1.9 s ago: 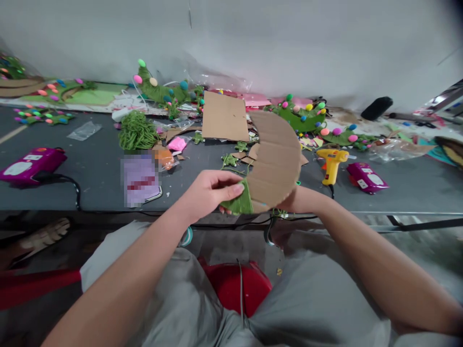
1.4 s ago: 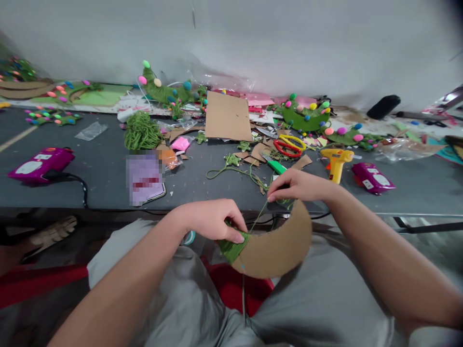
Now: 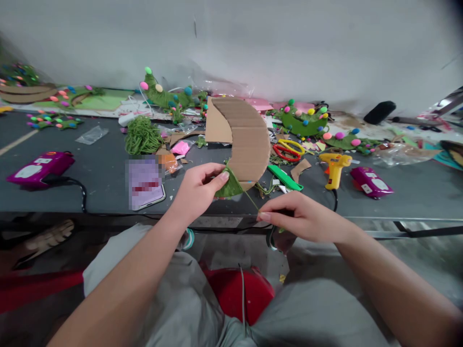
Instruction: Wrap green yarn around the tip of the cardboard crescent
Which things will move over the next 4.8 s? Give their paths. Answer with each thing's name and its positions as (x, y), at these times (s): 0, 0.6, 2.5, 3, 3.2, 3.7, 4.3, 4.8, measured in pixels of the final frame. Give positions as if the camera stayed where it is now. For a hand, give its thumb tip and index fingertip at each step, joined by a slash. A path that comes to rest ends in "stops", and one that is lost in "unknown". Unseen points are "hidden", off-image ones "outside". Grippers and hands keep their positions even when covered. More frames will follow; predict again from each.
cardboard crescent: (250, 147) (278, 172) (293, 200) (265, 232) (255, 181) (250, 142) (282, 255) (266, 223)
green yarn strand: (250, 198) (250, 176) hidden (257, 203) (260, 186) (252, 194) (257, 215) (259, 204)
left hand: (232, 174)/(234, 171) (247, 196)/(248, 194) (252, 214)/(254, 212) (239, 230)/(238, 233) (237, 194)/(235, 197) (233, 172)/(233, 165) (245, 243)/(247, 244) (241, 223)/(241, 226)
right hand: (264, 218)/(265, 228) (264, 214)/(255, 205) unknown

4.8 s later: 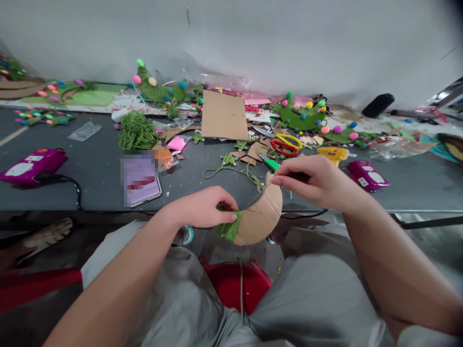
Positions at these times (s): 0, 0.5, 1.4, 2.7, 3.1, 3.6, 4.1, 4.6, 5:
cardboard crescent: (262, 217) (250, 140) (272, 246) (267, 165) (266, 164) (264, 155) (267, 150) (270, 144) (309, 184)
green yarn strand: (255, 199) (250, 191) (256, 210) (264, 196) (250, 183) (247, 180) (252, 174) (256, 177) (254, 184)
left hand: (237, 217)/(238, 221) (232, 172)/(231, 166) (237, 236)/(240, 237) (248, 188)/(250, 182) (246, 175)/(247, 201) (248, 179)/(250, 176) unknown
right hand: (275, 184)/(279, 189) (259, 208)/(263, 215) (266, 194)/(268, 197) (262, 199)/(255, 202) (252, 184)/(253, 191) (250, 182)/(253, 189) (254, 176)/(255, 183) (260, 176)/(258, 180) unknown

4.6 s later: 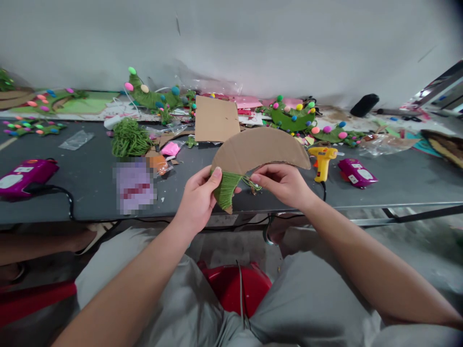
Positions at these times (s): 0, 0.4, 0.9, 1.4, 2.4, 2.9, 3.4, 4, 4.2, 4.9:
cardboard crescent: (259, 147) (298, 185) (272, 233) (254, 175) (258, 154) (258, 154) (282, 234) (265, 235) (270, 225) (259, 173)
green yarn strand: (247, 179) (247, 187) (247, 195) (239, 186) (238, 178) (239, 178) (239, 188) (240, 199) (242, 195) (244, 193)
left hand: (226, 169)/(230, 171) (237, 181)/(243, 175) (244, 216)/(246, 211) (239, 187)/(237, 183) (224, 169)/(219, 166) (224, 169)/(219, 165) (246, 203)/(244, 200) (245, 212)/(249, 207) (243, 199)/(241, 200) (243, 184)/(239, 190)

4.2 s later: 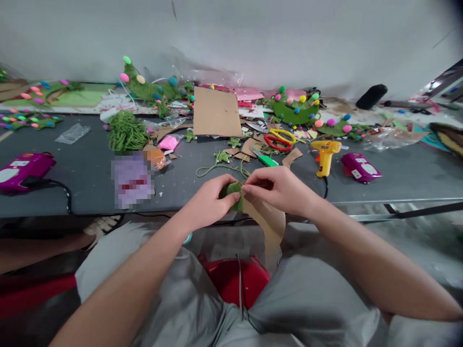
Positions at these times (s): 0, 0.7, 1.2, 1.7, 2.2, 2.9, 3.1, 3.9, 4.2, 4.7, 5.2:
cardboard crescent: (269, 220) (258, 167) (261, 158) (265, 139) (261, 130) (247, 120) (240, 118) (233, 115) (224, 112) (156, 59) (83, 63)
green yarn strand: (241, 189) (243, 187) (242, 180) (245, 167) (247, 163) hidden hidden hidden hidden hidden hidden
bundle of green yarn: (127, 132) (127, 132) (127, 132) (127, 132) (127, 132) (127, 132) (127, 132) (127, 132) (127, 132) (127, 132) (143, 139)
left hand: (242, 194)/(240, 194) (241, 177)/(238, 184) (237, 172)/(234, 174) (239, 160)/(233, 163) (241, 162)/(239, 161) (232, 155)/(228, 155) (228, 152)/(225, 150) (223, 148)/(220, 146) (218, 145)/(213, 143) (160, 122)/(157, 114) (102, 108)/(100, 101)
right hand: (245, 189)/(247, 193) (251, 190)/(250, 195) (249, 183)/(259, 193) (248, 166)/(256, 179) (252, 161)/(255, 170) (273, 158)/(282, 174) (286, 170)/(299, 181) (298, 169)/(305, 178) (278, 169)/(277, 171) (194, 154)/(193, 154) (141, 123)/(145, 118)

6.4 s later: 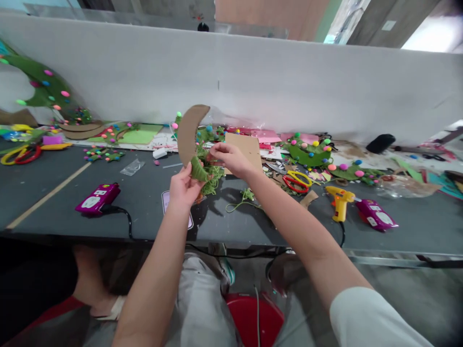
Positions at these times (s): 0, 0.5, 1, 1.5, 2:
cardboard crescent: (187, 135) (209, 140) (251, 147) (261, 160) (264, 163)
bundle of green yarn: (211, 175) (248, 163) (278, 181) (273, 194) (274, 195)
left hand: (191, 165)/(193, 161) (216, 173)/(218, 169) (247, 181)/(246, 178) (254, 188)/(250, 181) (255, 190)/(251, 183)
right hand: (210, 151)/(212, 155) (250, 196)/(249, 202) (280, 185)/(278, 190) (281, 184)/(279, 186) (276, 184)/(277, 187)

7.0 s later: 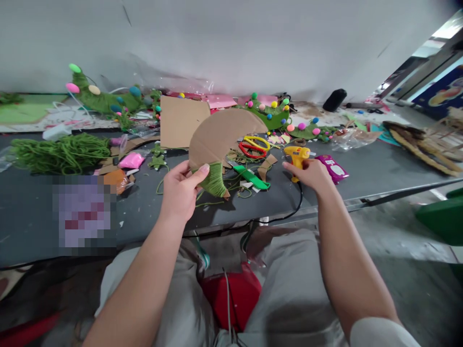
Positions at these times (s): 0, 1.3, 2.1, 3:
yellow hot glue gun: (297, 158) (251, 180) (250, 182) (297, 155)
right hand: (288, 165)/(298, 170) (243, 193)/(238, 185) (240, 194)/(241, 194) (287, 161)/(296, 169)

